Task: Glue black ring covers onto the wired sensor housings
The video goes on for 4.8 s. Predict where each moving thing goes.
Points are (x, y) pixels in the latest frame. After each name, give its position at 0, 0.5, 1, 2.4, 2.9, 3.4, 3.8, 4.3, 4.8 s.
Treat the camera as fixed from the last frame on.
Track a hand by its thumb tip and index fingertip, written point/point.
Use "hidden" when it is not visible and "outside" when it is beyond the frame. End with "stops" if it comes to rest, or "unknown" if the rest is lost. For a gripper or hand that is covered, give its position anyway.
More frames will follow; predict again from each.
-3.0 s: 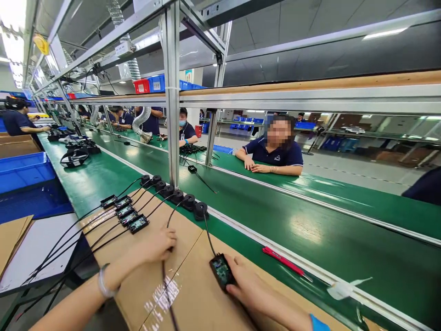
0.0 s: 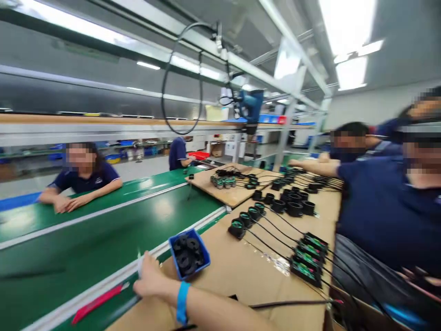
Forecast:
white glue bottle: (141, 266) (151, 271) (196, 274) (193, 286) (186, 298) (182, 304) stops
right hand: (136, 290)/(141, 258) (141, 288)/(153, 261) (200, 260)/(195, 265) (187, 282)/(188, 285) (179, 303)/(182, 301) (175, 305)/(178, 306) (177, 305)/(176, 306) (177, 305)/(177, 307) (176, 307)/(175, 310)

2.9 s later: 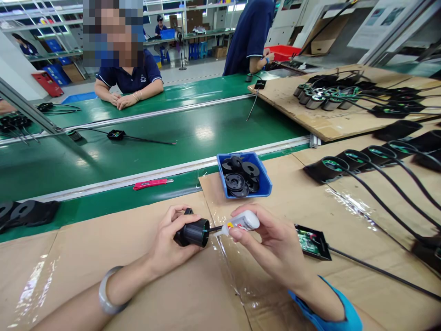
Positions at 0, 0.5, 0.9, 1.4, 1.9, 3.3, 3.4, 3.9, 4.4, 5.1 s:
black wired sensor housing with green circuit ring: (193, 232) (193, 233) (193, 233) (194, 232) (194, 233) (194, 233) (194, 232) (193, 230) (214, 251) (214, 254)
white glue bottle: (239, 222) (234, 226) (234, 226) (233, 225) (231, 226) (226, 240) (229, 238) (252, 232) (255, 243) (241, 241)
left hand: (200, 240)/(201, 219) (199, 240)/(201, 219) (200, 239)/(202, 220) (198, 238)/(202, 220) (200, 239)/(202, 220) (199, 239)/(201, 219) (199, 239)/(201, 219) (203, 242)/(199, 217) (226, 273)/(214, 243) (228, 275)/(214, 246)
right hand: (230, 225)/(233, 224) (225, 227)/(229, 229) (228, 227)/(227, 229) (228, 227)/(227, 229) (226, 228)/(225, 231) (227, 241)/(222, 239) (229, 240)/(224, 239) (248, 232)/(245, 226) (245, 242)/(243, 233) (234, 243)/(233, 238)

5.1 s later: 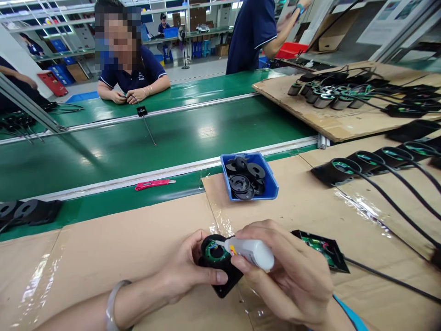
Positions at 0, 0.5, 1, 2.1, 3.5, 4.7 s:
black wired sensor housing with green circuit ring: (218, 258) (218, 258) (219, 257) (184, 236) (176, 241) (183, 236)
white glue bottle: (249, 251) (251, 253) (260, 251) (188, 169) (187, 173) (187, 173)
black ring cover: hidden hidden hidden hidden (169, 291) (179, 236)
left hand: (232, 282)/(217, 250) (234, 285)/(217, 250) (232, 288)/(215, 251) (189, 252)/(187, 227) (170, 317)/(177, 279) (185, 247)/(190, 242)
right hand: (240, 250)/(239, 245) (241, 253)/(237, 248) (248, 247)/(245, 240) (178, 171)/(182, 169) (193, 240)/(192, 222) (217, 231)/(204, 233)

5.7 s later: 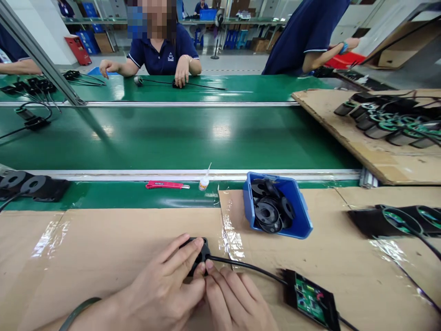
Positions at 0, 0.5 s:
left hand: (194, 290)/(204, 277) (208, 245)/(208, 252)
right hand: (220, 290)/(203, 277) (207, 289)/(192, 276)

